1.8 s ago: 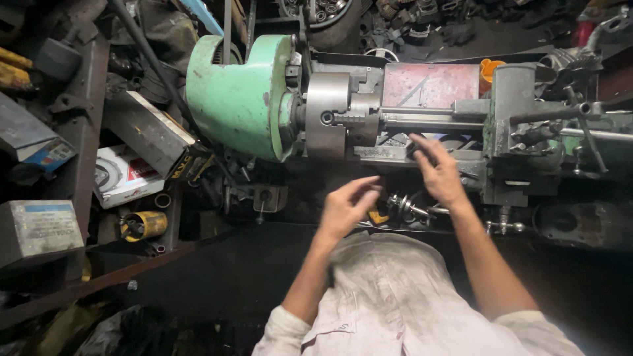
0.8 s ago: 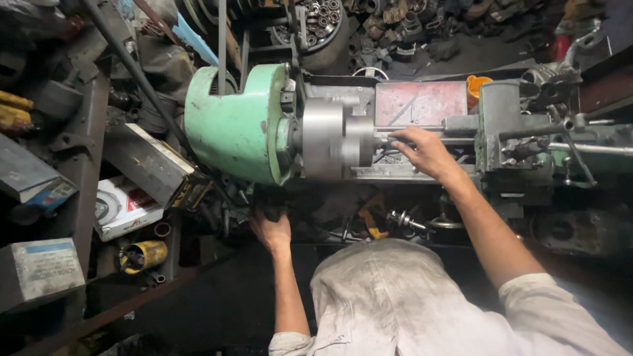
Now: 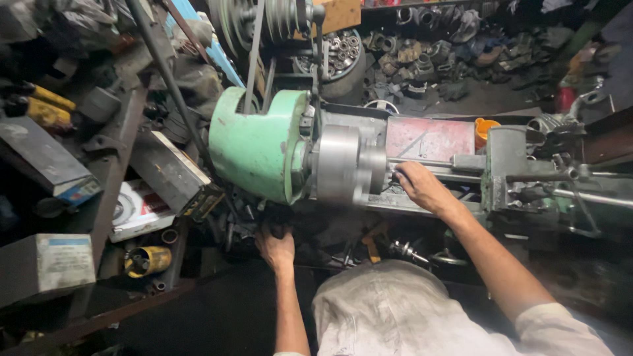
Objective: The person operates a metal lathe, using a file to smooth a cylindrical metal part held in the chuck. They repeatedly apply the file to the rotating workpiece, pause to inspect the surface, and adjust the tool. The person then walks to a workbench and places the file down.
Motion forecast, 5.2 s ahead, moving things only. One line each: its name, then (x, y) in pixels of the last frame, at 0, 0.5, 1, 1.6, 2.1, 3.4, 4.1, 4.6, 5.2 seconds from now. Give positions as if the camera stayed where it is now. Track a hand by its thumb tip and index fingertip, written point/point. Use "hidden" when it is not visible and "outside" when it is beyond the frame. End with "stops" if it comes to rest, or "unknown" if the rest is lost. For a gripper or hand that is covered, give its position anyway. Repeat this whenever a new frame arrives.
small dark abrasive piece: (395, 174) (393, 173) (396, 175) (394, 175) (396, 176) (395, 176) (394, 176) (394, 174) (373, 244)
right hand: (396, 177)/(396, 168) (396, 179)/(395, 169) (398, 181)/(397, 169) (396, 181)/(394, 169) (398, 180)/(397, 169) (397, 182)/(398, 172) (396, 179)/(395, 171) (396, 177)/(393, 169) (369, 251)/(363, 243)

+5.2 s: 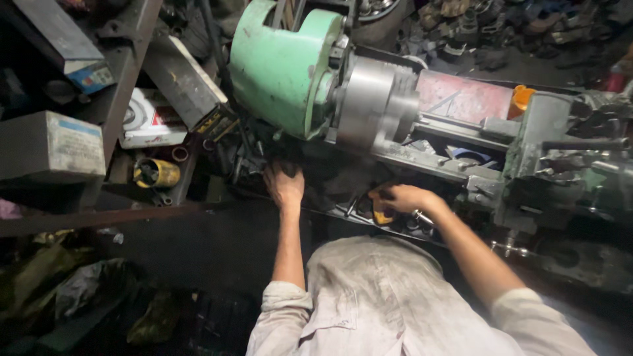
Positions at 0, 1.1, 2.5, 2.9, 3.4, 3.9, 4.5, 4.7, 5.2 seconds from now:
small dark abrasive piece: (385, 195) hidden (434, 121) (433, 123) (428, 122) stops
right hand: (380, 201)/(374, 194) (335, 176)/(336, 174) (435, 124)/(437, 113) (432, 126)/(434, 117) (429, 127)/(429, 115) (433, 127)/(430, 111) (434, 128)/(437, 119) (427, 127)/(427, 118) (428, 126)/(430, 118)

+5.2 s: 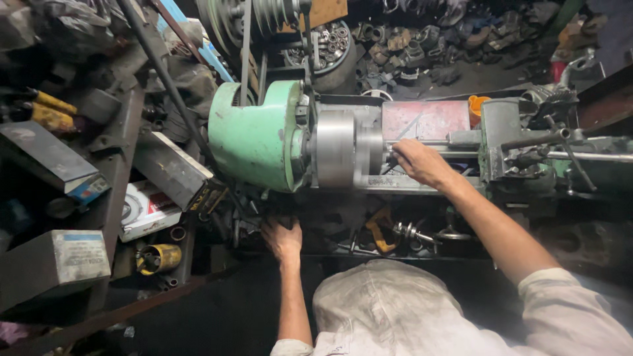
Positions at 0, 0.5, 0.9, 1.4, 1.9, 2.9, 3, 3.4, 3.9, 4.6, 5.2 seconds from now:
T-handle chuck key: (354, 244) (354, 244) (354, 244) (354, 244) (354, 244) (354, 244) (354, 244) (354, 244) (350, 243) (345, 242) (404, 178)
small dark abrasive piece: (394, 153) (394, 154) (391, 154) (392, 153) (392, 153) (395, 154) (396, 155) (404, 172) hidden hidden hidden
left hand: (296, 220)/(268, 214) (297, 219)/(267, 214) (295, 220)/(267, 215) (295, 220)/(266, 214) (294, 217)/(267, 214) (292, 216)/(266, 214) (293, 217)/(266, 214) (292, 223)/(265, 209) (273, 222)/(261, 215) (256, 223)/(242, 217) (321, 185)/(323, 175)
right hand: (396, 158)/(396, 150) (395, 158)/(396, 151) (394, 158)/(393, 150) (394, 158)/(393, 149) (393, 156)/(391, 147) (396, 157)/(393, 147) (397, 157)/(394, 147) (400, 174)/(405, 171) (348, 234)/(344, 225) (347, 240)/(349, 233) (398, 187)/(399, 181)

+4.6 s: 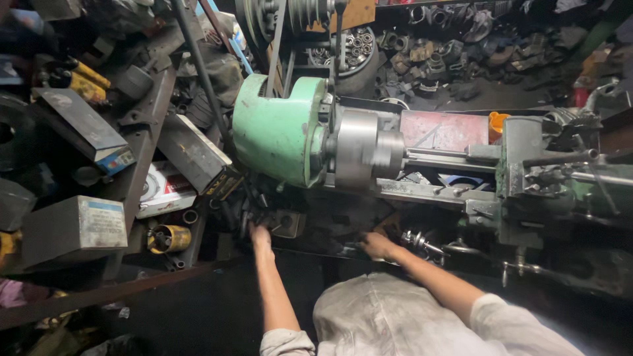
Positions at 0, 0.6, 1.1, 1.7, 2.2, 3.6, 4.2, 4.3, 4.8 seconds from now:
T-handle chuck key: (354, 245) (425, 184) (399, 170) (398, 176) (412, 175) hidden hidden hidden hidden
small cylindrical metal part: (407, 156) (407, 156) (407, 156) (407, 156) (407, 156) (480, 182) (459, 186) (459, 185) (449, 197)
left hand: (268, 217)/(255, 210) (343, 183)/(347, 172) (362, 113)/(357, 105) (400, 183)/(392, 179) (401, 175)/(391, 175) (447, 195)/(443, 176) (451, 191)/(453, 183) (451, 191)/(454, 181) (448, 194)/(450, 170)
right hand: (357, 243)/(359, 236) (418, 193)/(419, 187) (403, 175)/(401, 161) (423, 189)/(436, 168) (489, 148)/(488, 140) (483, 184)/(481, 178) (464, 191)/(460, 185) (463, 189)/(459, 184) (446, 203)/(446, 193)

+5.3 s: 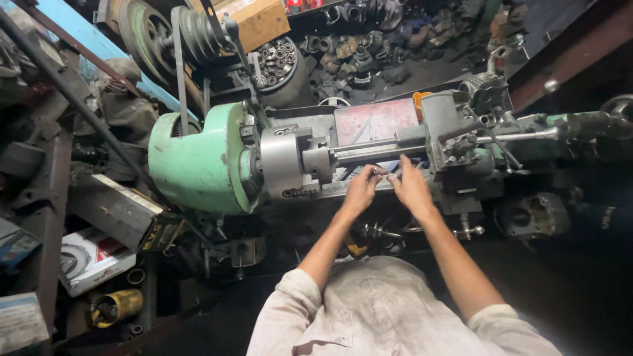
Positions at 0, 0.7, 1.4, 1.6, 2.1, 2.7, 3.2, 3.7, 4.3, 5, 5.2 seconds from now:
T-handle chuck key: hidden hidden (285, 214) (306, 209) (297, 219) (315, 211) hidden hidden hidden hidden hidden
small cylindrical metal part: (384, 175) (375, 193) stops
left hand: (377, 179)/(380, 173) (371, 202)/(373, 191) (282, 215)/(280, 199) (289, 212)/(297, 204) (290, 213)/(294, 214) (308, 216)/(314, 204) (344, 256)/(338, 258) (321, 248)/(331, 246) (330, 253)/(325, 233) (300, 255)/(299, 254) (302, 252)/(302, 246)
right hand: (392, 175)/(401, 157) (376, 191)/(374, 192) (376, 193)/(391, 154) (342, 224)/(335, 201) (324, 231)/(321, 234) (326, 222)/(329, 198) (356, 191)/(340, 172) (394, 184)/(394, 177) (340, 219)/(333, 234) (338, 240)/(334, 241) (333, 239)/(328, 244)

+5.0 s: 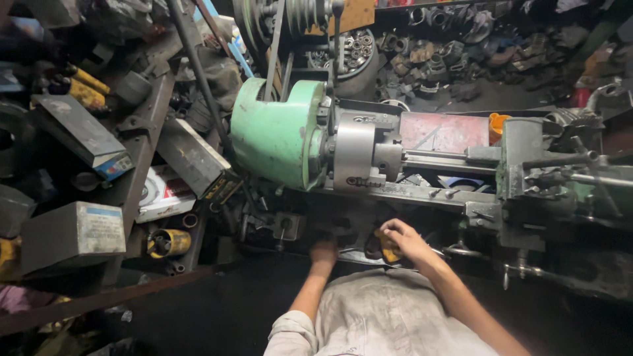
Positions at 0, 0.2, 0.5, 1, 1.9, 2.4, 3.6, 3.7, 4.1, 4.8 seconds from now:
T-handle chuck key: hidden hidden hidden (381, 199) (400, 182) (388, 171) (380, 169) (380, 165) (382, 157) (383, 167)
small cylindrical metal part: (450, 196) (450, 196) (450, 196) (450, 196) (417, 161) (412, 160) (407, 160) (407, 161) (408, 160) (409, 153)
left hand: (337, 240)/(335, 238) (339, 237)/(340, 232) (340, 240)/(338, 232) (360, 215)/(361, 204) (382, 177)/(394, 168) (354, 168)/(369, 150) (377, 196)/(385, 196) (378, 200)/(391, 195) (393, 195)/(400, 186) (389, 191)/(387, 159)
right hand: (386, 233)/(382, 233) (383, 230)/(375, 234) (387, 226)/(382, 230) (422, 213)/(417, 206) (425, 165)/(422, 160) (423, 165)/(422, 159) (412, 166)/(411, 160) (411, 166)/(411, 159) (411, 165)/(412, 159) (406, 168)/(409, 141)

